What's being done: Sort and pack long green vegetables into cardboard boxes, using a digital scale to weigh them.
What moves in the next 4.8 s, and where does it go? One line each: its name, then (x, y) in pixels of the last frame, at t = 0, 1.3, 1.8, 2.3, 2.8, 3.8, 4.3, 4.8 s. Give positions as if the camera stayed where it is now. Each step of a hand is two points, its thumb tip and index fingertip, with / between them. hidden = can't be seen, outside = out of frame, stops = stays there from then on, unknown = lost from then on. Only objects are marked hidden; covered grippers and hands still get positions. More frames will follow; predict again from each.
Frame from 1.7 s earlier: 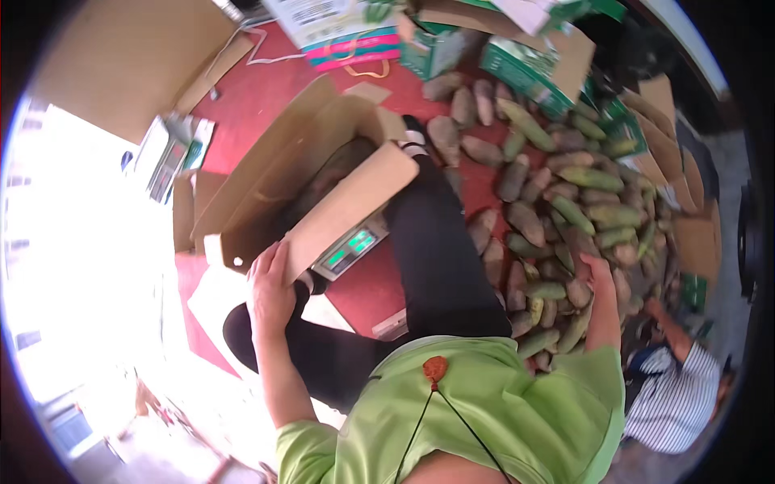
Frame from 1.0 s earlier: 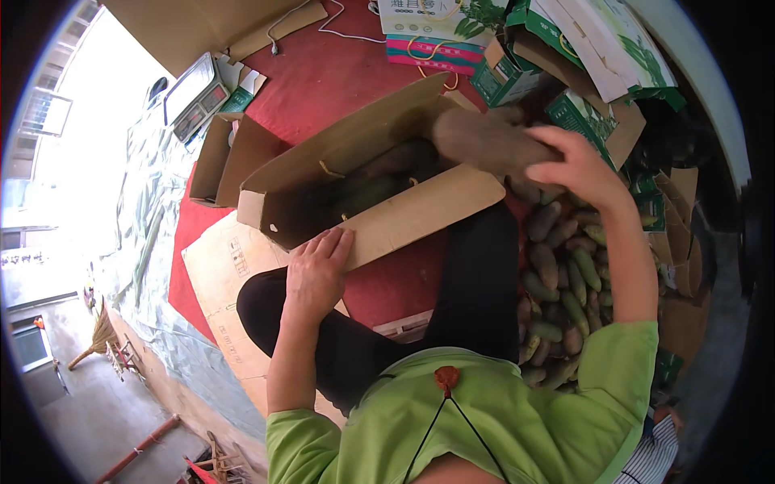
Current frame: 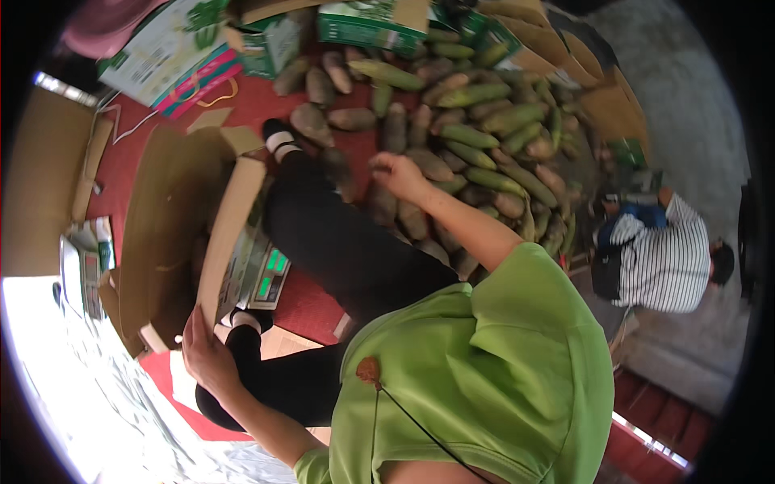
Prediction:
yellowish green radish: hidden hidden (519, 195) (391, 89) (162, 211) hidden hidden hidden
right hand: (375, 174)/(372, 164) (517, 228)/(535, 221) (513, 204)/(525, 188) (402, 98)/(405, 56) (182, 219)/(148, 201) (485, 210)/(487, 201) (480, 212)/(480, 205) (470, 217)/(458, 197)

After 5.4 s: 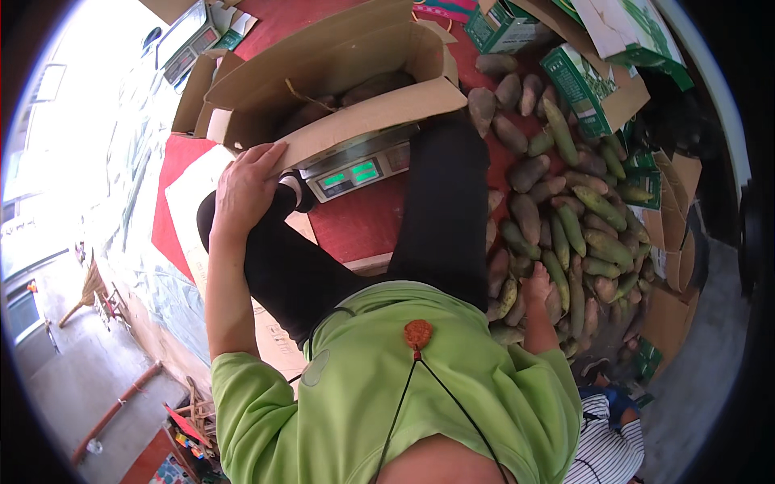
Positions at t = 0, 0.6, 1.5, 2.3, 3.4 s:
long green radish: (524, 266) (562, 118) (367, 84) stops
left hand: (271, 172)/(281, 144) (275, 173)/(286, 146) (277, 167)/(280, 139) (273, 162)/(275, 138) (253, 165)/(255, 140)
right hand: (523, 283)/(534, 266) (557, 131)/(580, 102) (505, 122)/(509, 104) (478, 262)/(481, 261) (487, 219)/(488, 212)

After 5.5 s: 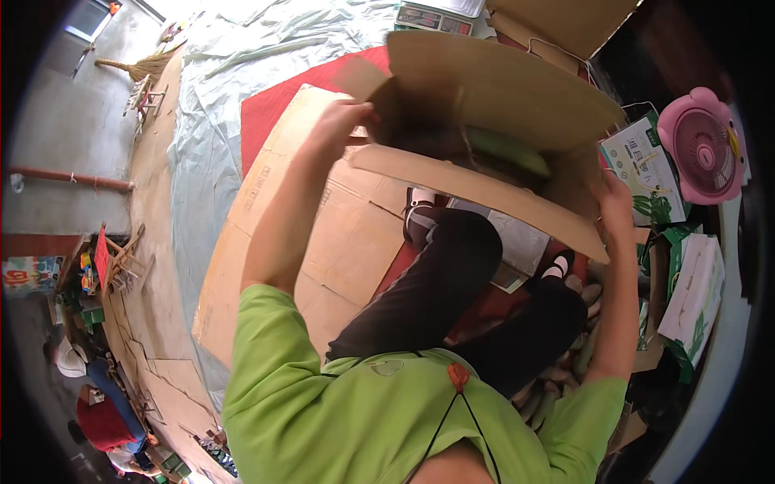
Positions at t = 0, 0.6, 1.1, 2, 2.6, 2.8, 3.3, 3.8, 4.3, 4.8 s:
open cardboard gift box with green print: (484, 139) (283, 215) (246, 304) (299, 287) hidden hidden hidden hidden hidden hidden
white and green gift box with yellow handles: (693, 293) (693, 293) (693, 293) (693, 293) (693, 293) (694, 302) (700, 302) (700, 302) (699, 303) (698, 313)
long green radish: (509, 151) (317, 203) hidden hidden hidden hidden hidden hidden hidden hidden
left hand: (370, 105)/(375, 114) (196, 222)/(200, 218) (202, 244)/(207, 243) (303, 159)/(304, 155) (498, 199)/(499, 195) (499, 200)/(500, 196) (499, 202)/(501, 198) (506, 209)/(505, 202) (504, 205)/(501, 198) (501, 206)/(499, 199)
right hand: (593, 183)/(589, 165) (370, 210)/(372, 198) (306, 298)/(303, 296) (551, 206)/(549, 184) (652, 330)/(659, 331) (665, 334)/(668, 345) (660, 285)/(668, 278) (670, 337)/(670, 336) (678, 328)/(677, 330) (669, 320)/(666, 323)

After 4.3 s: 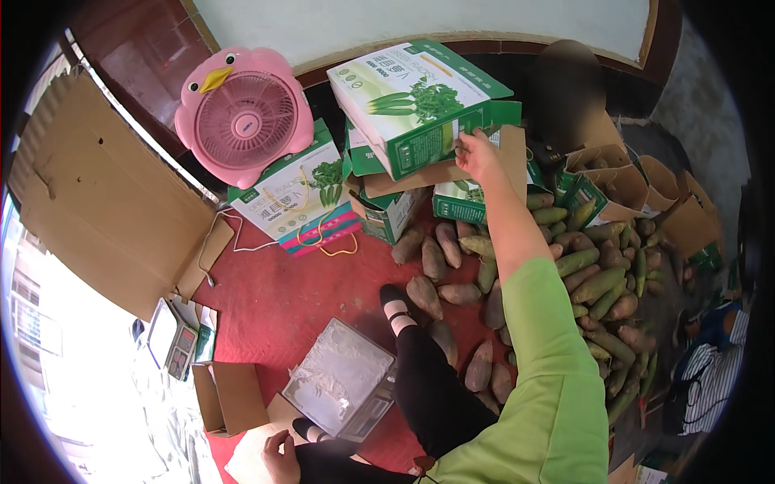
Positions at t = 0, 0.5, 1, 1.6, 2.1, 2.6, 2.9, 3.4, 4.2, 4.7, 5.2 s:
white and green gift box with yellow handles: (420, 105) (425, 120) (452, 147) (336, 237) (269, 428) (290, 408) (293, 399) (296, 418) (305, 403) (307, 386) (297, 389)
left hand: (288, 439)/(286, 434) (288, 444)/(285, 439) (285, 445)/(283, 439) (280, 451)/(265, 437) (263, 465)/(228, 447) (292, 454)/(290, 448) (303, 448)/(298, 442) (327, 447)/(317, 432) (306, 446)/(270, 435) (292, 441)/(266, 431) (281, 436)/(261, 428)
right hand: (460, 133)/(465, 128) (443, 165)/(450, 166) (488, 181)/(490, 177) (476, 317)/(472, 305) (379, 368)/(371, 365) (360, 329)/(354, 328) (366, 319)/(361, 312) (352, 363)/(339, 356) (370, 336)/(350, 301) (338, 330)/(323, 310) (409, 328)/(402, 314)

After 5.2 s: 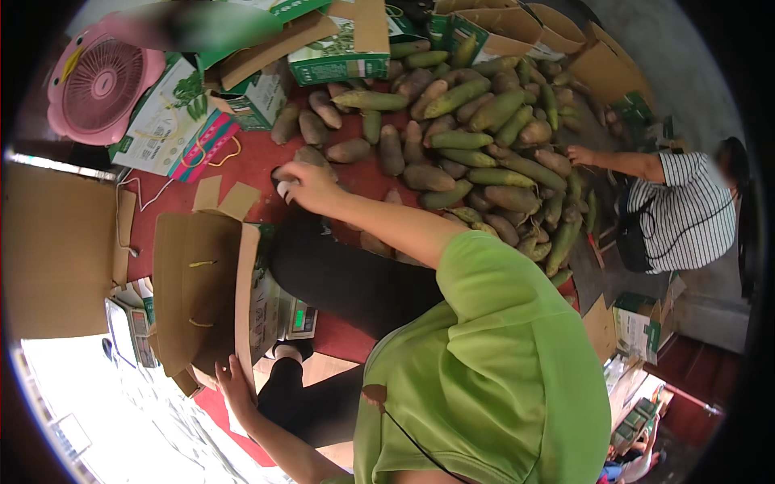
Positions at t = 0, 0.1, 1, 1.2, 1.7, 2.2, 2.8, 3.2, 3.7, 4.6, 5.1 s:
long muddy green radish: (533, 172) (533, 172) (533, 172) (541, 179) (481, 133) (152, 253) (216, 306) hidden hidden hidden (223, 277)
smooth green radish: (461, 140) (461, 140) (461, 140) (461, 140) (461, 140) (461, 140) (461, 140) (461, 140) (461, 140) (449, 153) (328, 85)
left hand: (230, 358)/(216, 361) (230, 359)/(215, 362) (243, 361)/(228, 338) (241, 357)/(228, 336) (253, 358)/(237, 331) (251, 352)/(237, 333) (249, 357)/(235, 335) (248, 358)/(234, 336) (248, 360)/(233, 338) (246, 360)/(233, 340) (262, 353)/(243, 331)
right hand: (291, 188)/(279, 177) (328, 192)/(317, 181) (523, 178)/(521, 161) (525, 177)/(524, 162) (484, 152)/(487, 127) (189, 273)/(161, 238) (223, 303)/(212, 300) (214, 302)/(201, 298) (429, 144)/(427, 128) (444, 165)/(444, 145) (351, 96)/(343, 58)

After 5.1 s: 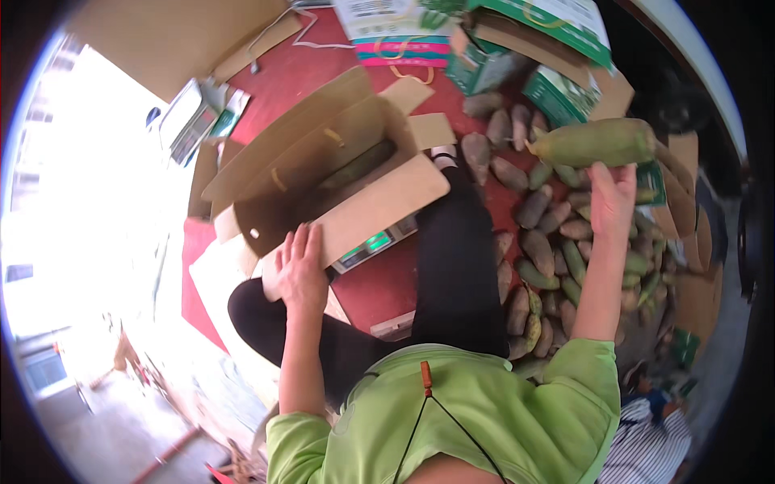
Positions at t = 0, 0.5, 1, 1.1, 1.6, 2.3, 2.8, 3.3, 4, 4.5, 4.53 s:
smooth green radish: (593, 143) (311, 141) (281, 209) (283, 211) hidden hidden hidden hidden hidden hidden hidden
thick green radish: (631, 260) (631, 260) (631, 260) (631, 260) (631, 260) (622, 259) (615, 264) (575, 216) (305, 160) hidden hidden
left hand: (310, 258)/(314, 227) (317, 256)/(317, 227) (307, 250)/(306, 222) (305, 248)/(306, 221) (293, 249)/(300, 221) (288, 249)/(293, 221) (289, 259)/(293, 229) (308, 261)/(312, 230) (316, 258)/(317, 229) (305, 254)/(305, 224) (304, 254)/(304, 224)
right hand: (593, 164)/(610, 134) (327, 172)/(315, 124) (291, 209)/(288, 199) (291, 212)/(289, 202) (529, 172)/(532, 162) (615, 266)/(620, 250) (603, 268)/(607, 257) (572, 241)/(585, 219) (356, 175)/(332, 135) (441, 152)/(446, 133) (462, 159)/(466, 144)

